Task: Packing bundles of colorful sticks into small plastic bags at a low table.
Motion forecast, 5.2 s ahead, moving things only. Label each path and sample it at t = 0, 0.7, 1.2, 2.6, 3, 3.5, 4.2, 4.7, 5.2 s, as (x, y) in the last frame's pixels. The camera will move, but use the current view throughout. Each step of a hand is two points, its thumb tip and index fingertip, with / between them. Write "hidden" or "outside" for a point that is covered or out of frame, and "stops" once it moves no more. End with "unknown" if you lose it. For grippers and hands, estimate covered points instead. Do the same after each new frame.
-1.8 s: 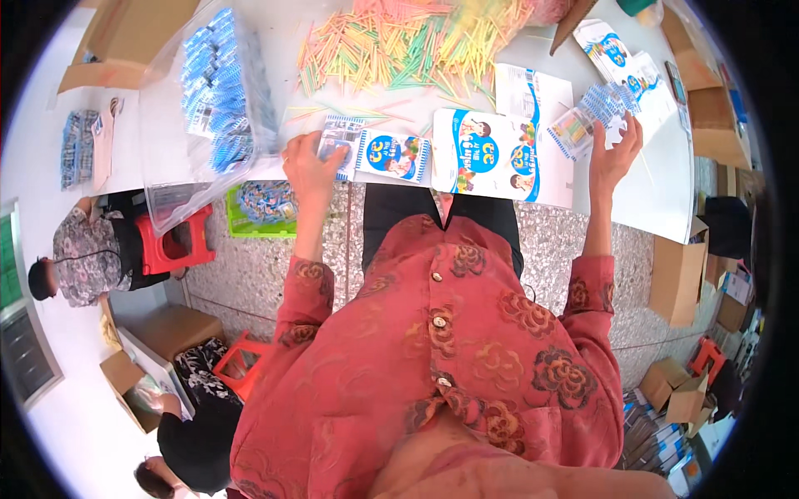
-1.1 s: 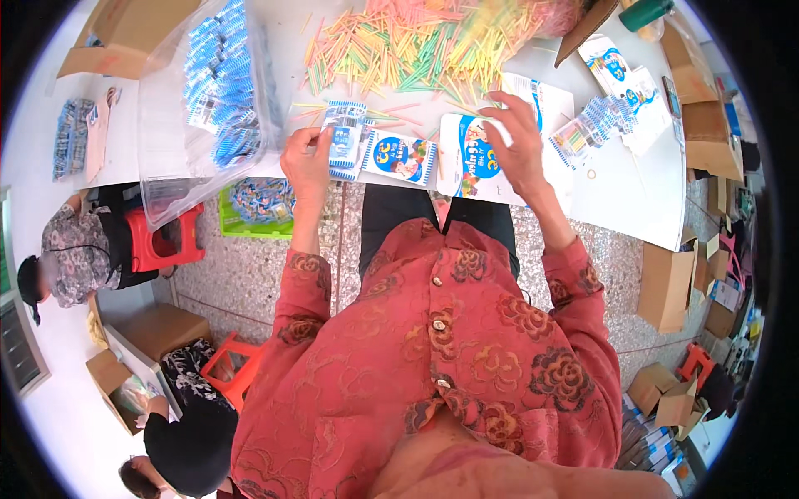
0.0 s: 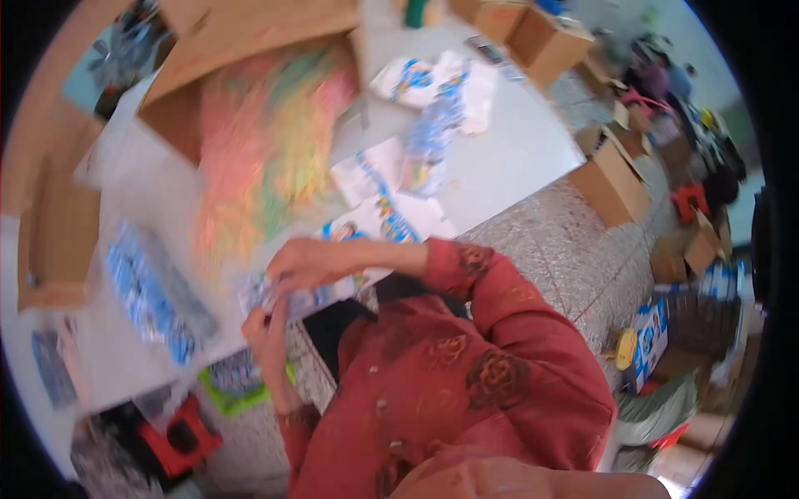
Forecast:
small clear plastic bag with blue striped edges: (265, 294) (303, 283) (291, 288) (268, 310) (272, 308) (266, 311) (266, 313) (268, 314) (266, 296)
bundle of mostly green and pastel sticks: hidden hidden hidden hidden hidden hidden (216, 258) (207, 238) (302, 226)
left hand: (280, 301)/(278, 304) (302, 287)/(301, 287) (302, 293)/(294, 300) (275, 316)/(273, 322) (279, 316)/(276, 321) (274, 319)/(273, 322) (276, 325)/(274, 327) (277, 325)/(276, 328) (275, 304)/(272, 309)
right hand: (282, 293)/(286, 282) (294, 273)/(295, 264) (303, 280)/(280, 267) (291, 214)/(276, 213) (289, 219)/(283, 219) (266, 223)/(258, 222) (225, 253)/(222, 255) (212, 243)/(208, 239) (300, 229)/(290, 227)

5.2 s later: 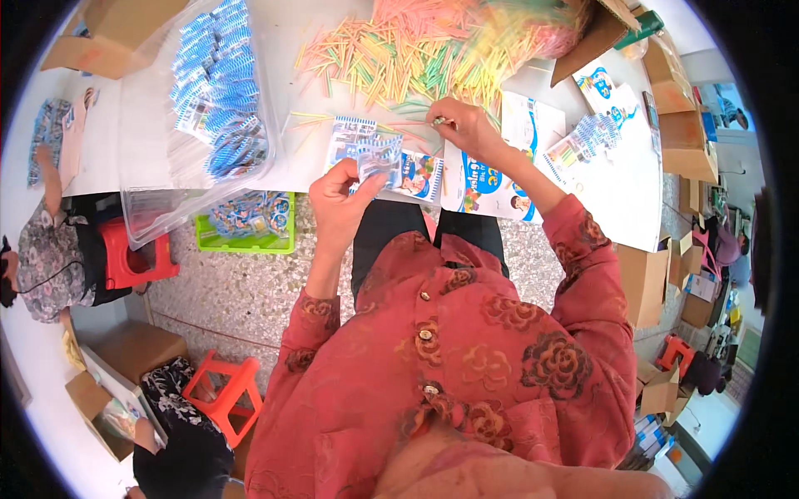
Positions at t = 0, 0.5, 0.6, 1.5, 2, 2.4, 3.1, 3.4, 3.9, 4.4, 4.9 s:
small clear plastic bag with blue striped edges: (377, 162) (420, 168) (426, 168) (430, 168) (434, 172) (434, 181) (435, 186) (441, 191) (441, 184) (436, 164) (441, 139)
bundle of mostly green and pastel sticks: (441, 121) (481, 120) (486, 125) (500, 126) (489, 128) (491, 141) (487, 149) (489, 148) (486, 149) (472, 142) (469, 124)
left hand: (381, 176)/(374, 178) (410, 172)/(402, 172) (415, 172)/(408, 171) (412, 168)/(397, 170) (409, 174)/(403, 169) (415, 180)/(409, 176) (421, 185)/(414, 177) (425, 188)/(417, 182) (422, 186)/(415, 180) (427, 162)/(425, 154) (427, 135)/(427, 118)
right hand: (436, 122)/(429, 113) (461, 119)/(455, 112) (461, 127)/(455, 120) (476, 120)/(465, 109) (465, 125)/(456, 118) (461, 142)/(452, 133) (460, 152)/(450, 144) (459, 150)/(450, 143) (455, 155)/(450, 146) (452, 135)/(443, 123) (464, 83)/(431, 84)

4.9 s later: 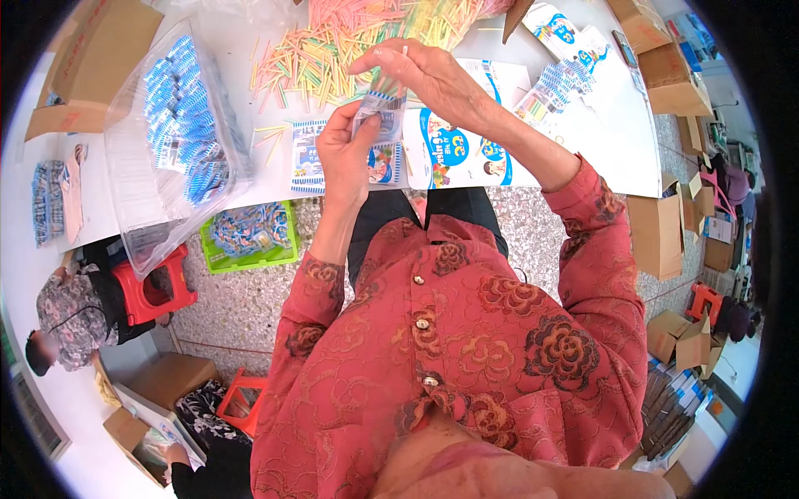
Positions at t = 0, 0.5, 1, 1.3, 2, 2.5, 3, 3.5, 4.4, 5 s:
small clear plastic bag with blue striped edges: (380, 119) (384, 112) (374, 105) (387, 104) (507, 112) (533, 112) stops
small clear plastic bag with blue striped edges: (310, 148) (310, 148) (310, 148) (310, 148) (310, 148) (310, 148) (311, 149) (314, 149) (352, 152) (364, 153)
bundle of mostly green and pastel sticks: (387, 96) (386, 102) (373, 118) (385, 115) (496, 121) (526, 117) stops
left hand: (374, 119)/(371, 103) (378, 119)/(377, 104) (344, 107)/(363, 103) (360, 114)/(372, 109) (416, 147)/(413, 129) (439, 151)/(438, 139) (313, 147)/(289, 136) (302, 146)/(286, 142) (330, 146)/(329, 145) (359, 161)/(348, 164)
right hand: (380, 59)/(359, 70) (369, 53)/(345, 66) (401, 89)/(393, 93) (411, 99)/(413, 94) (499, 114)/(502, 114) (535, 108)/(546, 103) (521, 120)/(530, 103) (466, 126)/(463, 119) (354, 136)/(359, 124) (373, 147)/(363, 123)

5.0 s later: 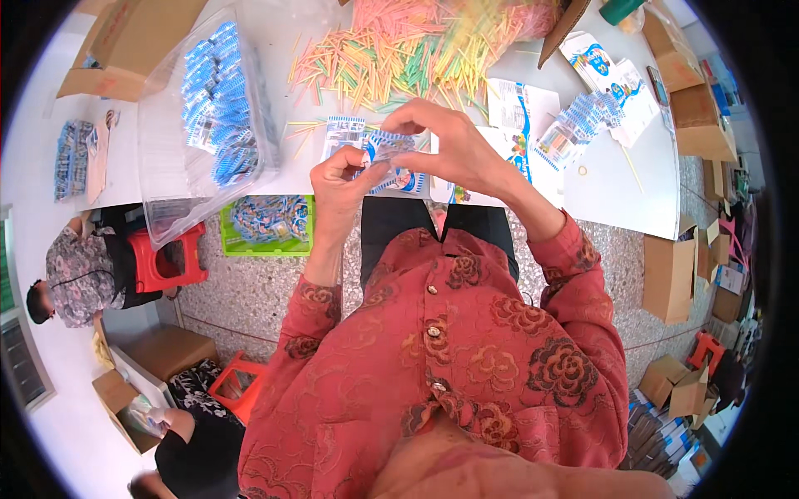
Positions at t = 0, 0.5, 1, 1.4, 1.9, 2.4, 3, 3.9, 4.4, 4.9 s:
small clear plastic bag with blue striped edges: (391, 160) (403, 166) (409, 177) (395, 177) (362, 174) (346, 182) (353, 183) (358, 170) (383, 152) (401, 143)
bundle of mostly yellow and orange sticks: hidden hidden hidden hidden hidden hidden (374, 101) (413, 90) (439, 66) (441, 101)
left hand: (385, 167)/(375, 168) (393, 176)/(378, 180) (405, 184)/(394, 183) (404, 186)/(399, 178) (368, 184)/(364, 175) (355, 188)/(351, 181) (361, 191)/(358, 184) (363, 181)/(359, 168) (383, 162)/(380, 161) (397, 152)/(393, 150)
right hand: (400, 155)/(393, 131) (406, 168)/(406, 150) (421, 174)/(417, 167) (408, 187)/(400, 177) (429, 100)/(412, 88) (388, 92)/(366, 90) (385, 96)/(377, 93) (404, 94)/(408, 93) (424, 76)/(418, 69) (423, 109)/(424, 101)

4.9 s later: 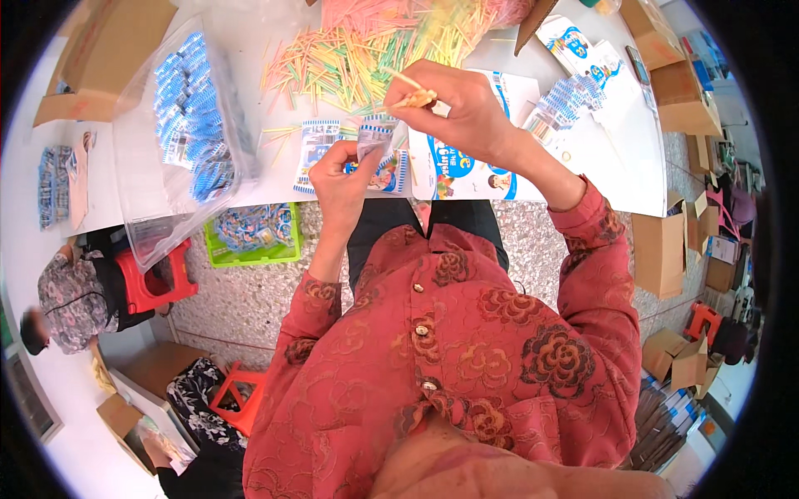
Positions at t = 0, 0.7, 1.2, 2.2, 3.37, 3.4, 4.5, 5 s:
small clear plastic bag with blue striped edges: (378, 143) (377, 136) (380, 133) (389, 112) (374, 110) (378, 110) (427, 123) (520, 119)
bundle of mostly yellow and orange sticks: (416, 99) (413, 81) (391, 90) (389, 108) (374, 121) (376, 121) (423, 133) (511, 123)
left hand: (375, 153)/(371, 151) (379, 144)/(374, 140) (379, 139)/(373, 134) (372, 104)/(384, 103) (350, 106)/(371, 107) (350, 106)/(372, 105) (415, 138)/(413, 132) (391, 141)/(389, 130)
right hand: (397, 108)/(399, 100) (397, 93)/(396, 91) (385, 109)/(379, 99) (383, 65)/(368, 61) (411, 79)/(391, 57) (414, 84)/(400, 63) (430, 130)/(418, 115) (519, 123)/(524, 119)

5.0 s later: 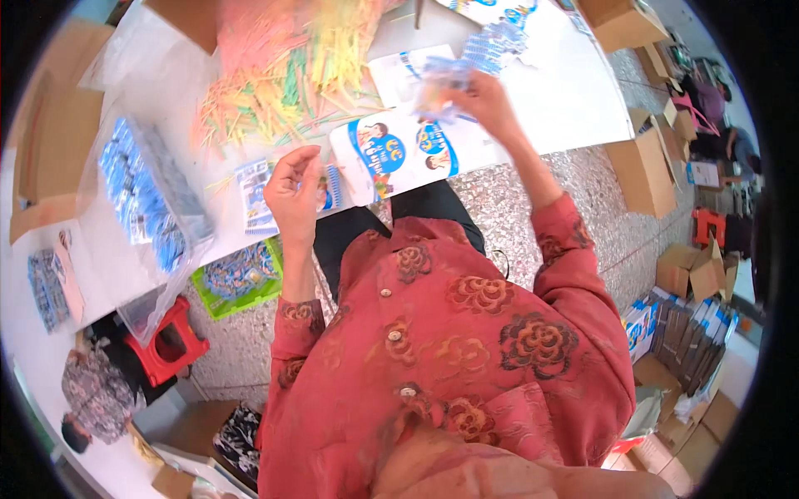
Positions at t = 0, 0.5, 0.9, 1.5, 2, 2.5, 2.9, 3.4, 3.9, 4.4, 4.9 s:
small clear plastic bag with blue striped edges: (441, 90) (467, 83) (457, 89) (450, 89) stops
small clear plastic bag with blue striped edges: (255, 193) (261, 188) (263, 185) (262, 184) (273, 195) (271, 191) (273, 205) (270, 210) (259, 219) stops
bundle of mostly yellow and orange sticks: (433, 97) (465, 88) (458, 94) (450, 93) stops
small bunch of colorful sticks: hidden hidden hidden hidden hidden hidden hidden hidden hidden (235, 116) (256, 98)
left hand: (315, 160)/(311, 149) (264, 196)/(234, 192) (262, 191)/(243, 190) (252, 193)/(247, 198) (280, 203)/(273, 202) (283, 201)/(278, 199) (290, 204)/(283, 216) (282, 214)/(274, 236) (273, 224)/(271, 235) (275, 222)/(273, 232) (279, 222)/(276, 232)
right hand: (443, 94)/(448, 88) (473, 80)/(485, 59) (470, 76)/(477, 52) (273, 162)/(266, 142) (270, 186)/(271, 172) (275, 190)/(255, 175) (293, 195)/(266, 183) (274, 124)/(269, 112) (248, 111)/(248, 106) (241, 115)/(241, 115) (255, 112)/(267, 101)

